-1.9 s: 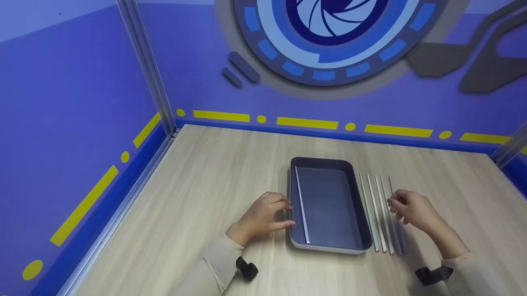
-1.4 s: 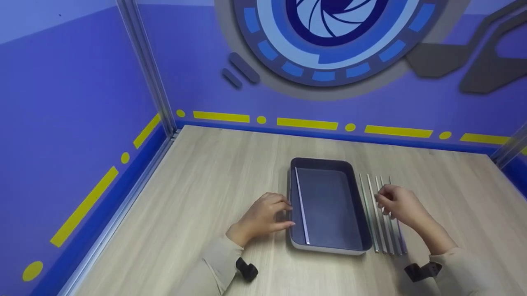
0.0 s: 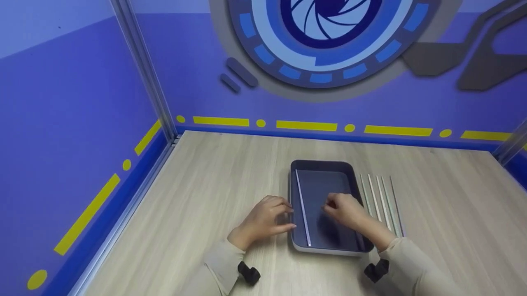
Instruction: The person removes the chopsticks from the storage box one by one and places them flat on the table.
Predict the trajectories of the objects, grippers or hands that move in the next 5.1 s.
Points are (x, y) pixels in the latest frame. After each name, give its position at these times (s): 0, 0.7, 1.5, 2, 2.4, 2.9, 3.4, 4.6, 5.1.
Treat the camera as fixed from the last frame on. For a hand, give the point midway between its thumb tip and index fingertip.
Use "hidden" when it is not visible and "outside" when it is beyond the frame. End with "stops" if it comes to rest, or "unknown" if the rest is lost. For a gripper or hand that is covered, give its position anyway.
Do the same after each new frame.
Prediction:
purple metallic chopstick: (303, 208) (303, 208) (303, 209) (304, 208) (307, 207) (313, 203) (329, 198) (358, 193) (365, 195)
right hand: (329, 210) (313, 220) (308, 223) (310, 223) (314, 221) (321, 217) (337, 211) (366, 208) (372, 211)

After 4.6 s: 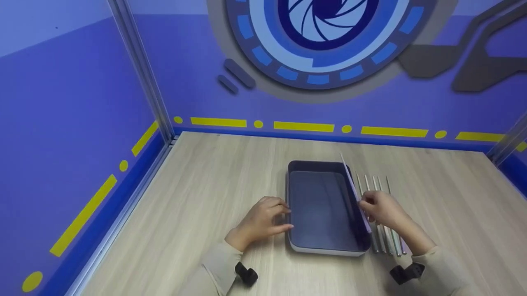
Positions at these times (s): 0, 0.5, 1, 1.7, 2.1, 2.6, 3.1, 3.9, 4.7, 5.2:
purple metallic chopstick: (355, 193) (361, 195) (368, 198) (385, 203) (395, 205) (403, 210) (405, 214) stops
right hand: (363, 209) (369, 211) (376, 213) (392, 217) (401, 220) (411, 226) (413, 230) stops

